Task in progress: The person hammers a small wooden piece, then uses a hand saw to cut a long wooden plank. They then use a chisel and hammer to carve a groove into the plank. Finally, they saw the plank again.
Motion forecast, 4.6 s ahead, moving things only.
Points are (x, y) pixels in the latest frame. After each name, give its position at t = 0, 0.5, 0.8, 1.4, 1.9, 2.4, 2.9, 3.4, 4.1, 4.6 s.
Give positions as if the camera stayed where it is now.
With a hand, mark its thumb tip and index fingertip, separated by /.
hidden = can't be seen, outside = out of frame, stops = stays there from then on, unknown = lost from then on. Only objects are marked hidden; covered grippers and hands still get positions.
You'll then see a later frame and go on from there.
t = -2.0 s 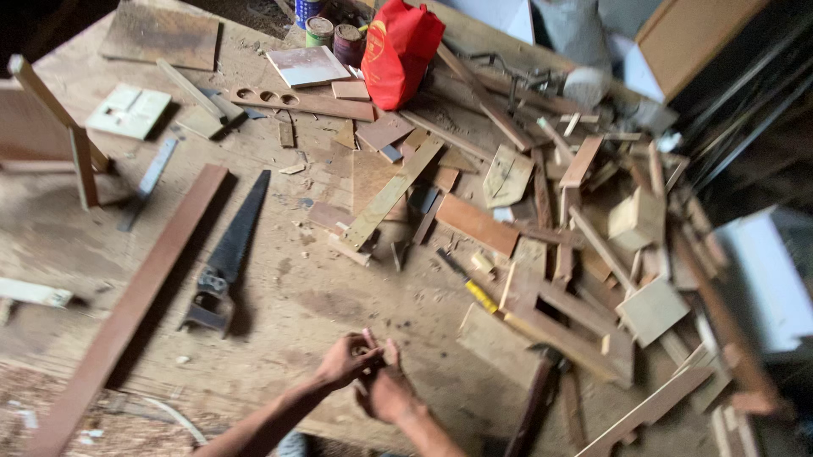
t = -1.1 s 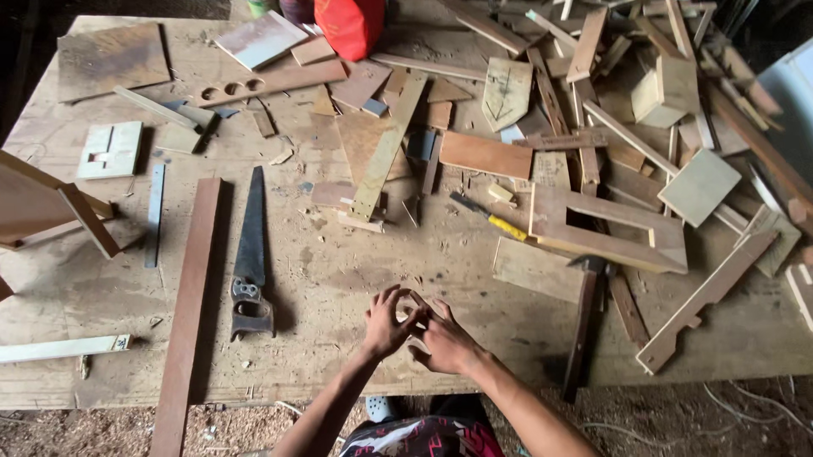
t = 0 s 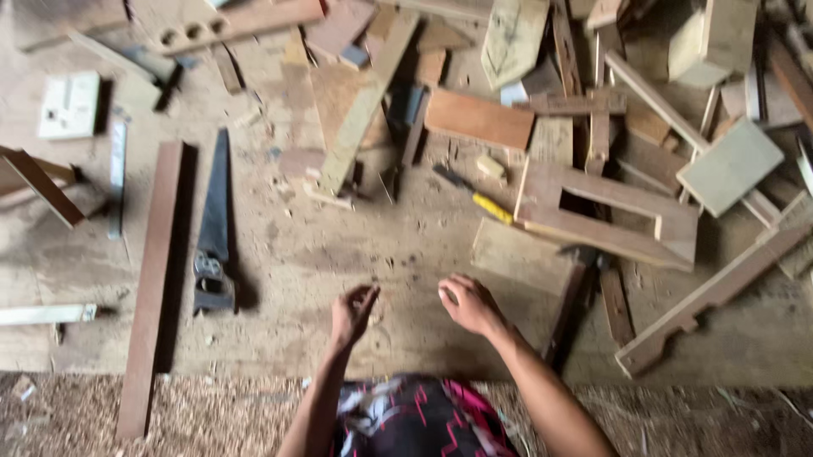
short thin brown wooden strip: (415, 128) (415, 128) (415, 128) (415, 128) (415, 128) (408, 158) (421, 248) (391, 263) (395, 262) (394, 269)
left hand: (376, 290)/(373, 290) (369, 301)/(370, 299) (366, 301)/(364, 288) (380, 185)/(361, 163) (353, 193)/(323, 175) (353, 200)/(327, 181) (407, 279)/(407, 280) (382, 292)/(375, 292) stops
right hand: (441, 291)/(442, 286) (441, 300)/(441, 293) (451, 278)/(457, 252) (454, 254)/(459, 239) (415, 169)/(425, 176) (400, 202)/(406, 212) (409, 295)/(411, 295) (444, 199)/(448, 204) (447, 172)/(454, 174) (426, 161)/(429, 162)

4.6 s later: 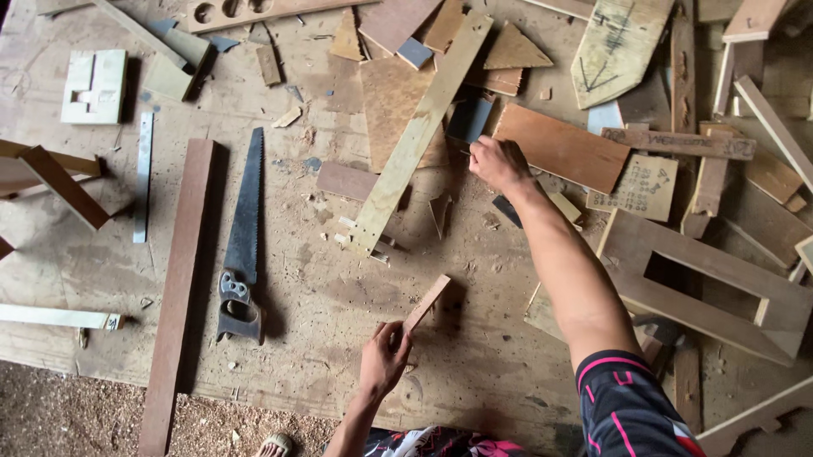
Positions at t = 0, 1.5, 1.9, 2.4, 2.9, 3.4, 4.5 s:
short thin brown wooden strip: (424, 306) (424, 318) (488, 310) (552, 335) (563, 366) stops
claw hammer with dark wooden handle: (645, 353) (645, 353) (645, 353) (645, 353) (644, 351) (605, 373) (531, 374)
long pale plank with arrow-shaped end piece: (420, 132) (420, 132) (420, 132) (420, 132) (420, 132) (418, 123) (419, 251)
left hand: (408, 332)/(402, 326) (417, 333)/(419, 333) (466, 317)/(471, 316) (520, 329)/(518, 316) (451, 278)/(435, 247) (378, 227)/(343, 207) (395, 327)/(379, 315)
right hand: (476, 156)/(479, 158) (482, 231)/(491, 231) (536, 305)/(538, 307) (590, 328)/(591, 321) (617, 349)/(642, 352) (585, 364)/(588, 370) (513, 360)/(517, 364)

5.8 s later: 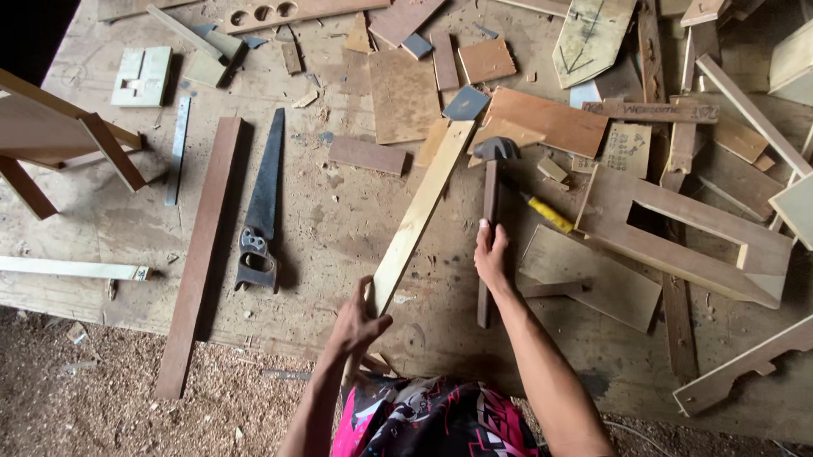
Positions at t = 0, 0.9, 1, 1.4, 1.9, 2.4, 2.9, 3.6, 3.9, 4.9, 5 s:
claw hammer with dark wooden handle: (488, 226) (520, 284) (521, 288) (517, 294) (501, 298) (507, 299) (509, 291) (550, 280) (528, 288) stops
long pale plank with arrow-shaped end piece: (412, 228) (423, 229) (426, 234) (431, 234) (420, 204) (416, 198) (415, 193) (407, 215) (407, 216) (427, 174) (424, 169)
left hand: (383, 317)/(371, 278) (401, 263)/(402, 253) (394, 248)/(395, 239) (405, 364)/(386, 311) (380, 318)/(378, 294) (389, 312)/(373, 289) (398, 302)/(369, 280) (366, 320)/(342, 296) (369, 324)/(345, 294) (373, 294)/(360, 273) (364, 290)/(369, 280)
right hand: (482, 222)/(487, 219) (511, 277)/(511, 287) (512, 278)/(513, 290) (508, 279)/(508, 285) (487, 288)/(492, 294) (493, 291)/(504, 288) (495, 292)/(512, 285) (535, 283)/(548, 277) (514, 287)/(528, 286) (511, 294)/(523, 292) (511, 295)/(521, 292)

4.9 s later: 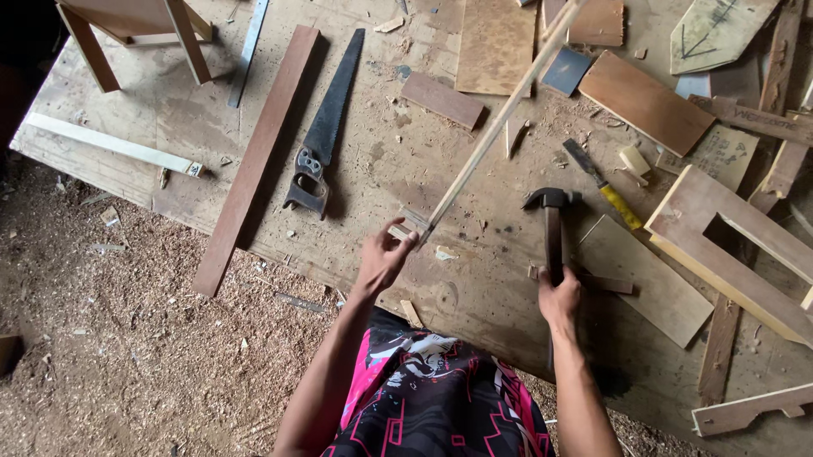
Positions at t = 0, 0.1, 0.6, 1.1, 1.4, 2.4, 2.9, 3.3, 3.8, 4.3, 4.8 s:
claw hammer with dark wooden handle: (555, 272) (556, 272) (555, 271) (560, 268) (564, 271) (417, 333) (412, 335) (372, 301) (355, 323) (342, 354) (341, 365)
long pale plank with arrow-shaped end piece: (498, 123) (495, 118) (422, 143) (401, 165) (407, 163) (368, 197) (353, 207) (332, 213) (332, 213) (344, 216) (359, 231)
left hand: (415, 238)/(400, 218) (406, 233)/(407, 227) (368, 254)/(409, 275) (343, 274)/(359, 300) (346, 273)/(355, 296) (314, 304)/(331, 319) (363, 312)/(370, 311) (373, 302)/(376, 289) (354, 312)/(353, 307) (335, 355)/(359, 352) (332, 358)/(354, 360)
right hand: (543, 269)/(554, 269) (542, 269)/(552, 269) (543, 268)/(558, 270) (548, 265)/(559, 270) (547, 267)/(560, 274) (415, 342)/(420, 334) (406, 345)/(415, 341) (379, 326)/(379, 311) (371, 293)/(372, 294) (356, 243)/(337, 226) (358, 244)/(331, 223)

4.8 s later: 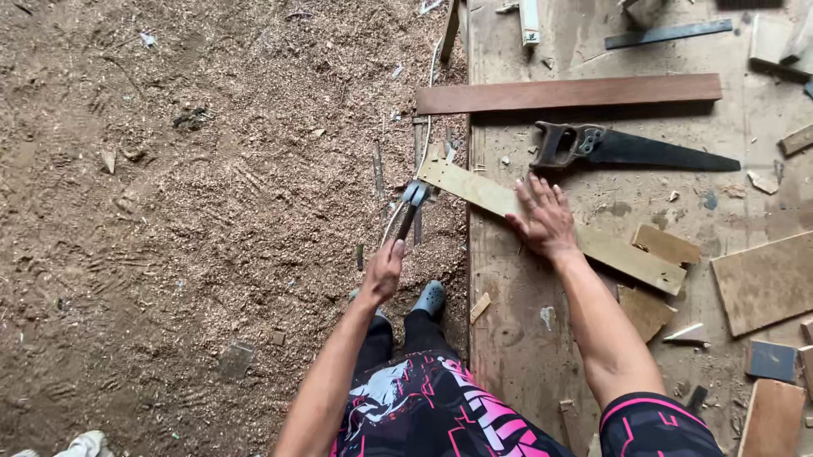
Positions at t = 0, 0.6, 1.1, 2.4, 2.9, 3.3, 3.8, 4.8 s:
claw hammer with dark wooden handle: (394, 248) (407, 247) (394, 254) (383, 262) (391, 256) (418, 249) (406, 253) (390, 176)
long pale plank with arrow-shaped end piece: (551, 226) (551, 225) (542, 214) (561, 224) (566, 223) (567, 229) (567, 228) (575, 231)
left hand: (399, 239)/(401, 256) (411, 242)/(414, 256) (407, 258)/(407, 264) (392, 267)/(394, 270) (389, 255)/(388, 264) (419, 246)/(413, 263) (407, 248)/(409, 253) (417, 166)/(392, 187)

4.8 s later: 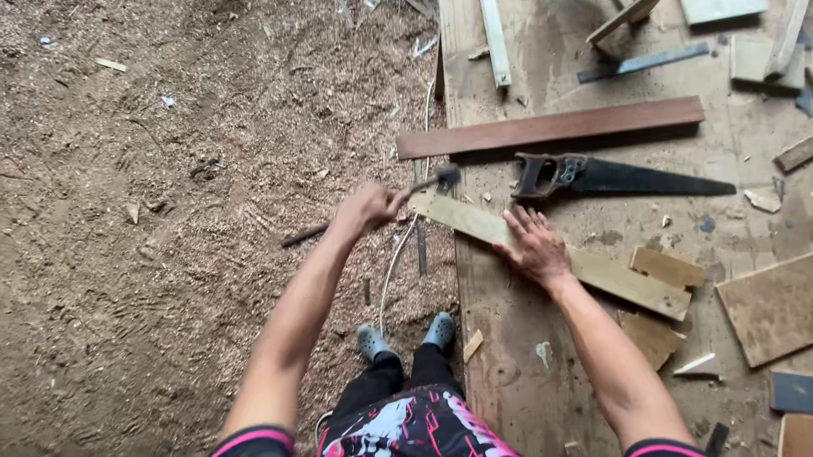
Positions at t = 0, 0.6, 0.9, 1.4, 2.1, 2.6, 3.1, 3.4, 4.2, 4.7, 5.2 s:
claw hammer with dark wooden handle: (375, 206) (364, 198) (365, 186) (380, 182) (363, 208) (370, 209) (300, 298) (306, 320) (389, 274) (409, 248) (402, 239)
long pale plank with arrow-shaped end piece: (550, 254) (553, 255) (552, 255) (552, 263) (550, 263) (551, 261) (576, 258) (549, 243) (555, 257) stops
left hand: (401, 196)/(378, 217) (396, 212)/(371, 212) (410, 189)/(374, 201) (414, 179)/(384, 195) (392, 197)/(371, 218) (391, 196)/(370, 220) (294, 287)/(306, 310) (300, 305)/(315, 329) (394, 255)/(393, 284) (416, 227)/(415, 252) (400, 239)/(403, 256)
right hand: (494, 245)/(505, 208) (496, 248)/(507, 212) (498, 246)/(509, 212) (496, 251)/(509, 215) (496, 251)/(507, 216) (495, 253)/(508, 218) (504, 241)/(521, 216) (520, 233)/(505, 216) (539, 268)/(551, 232) stops

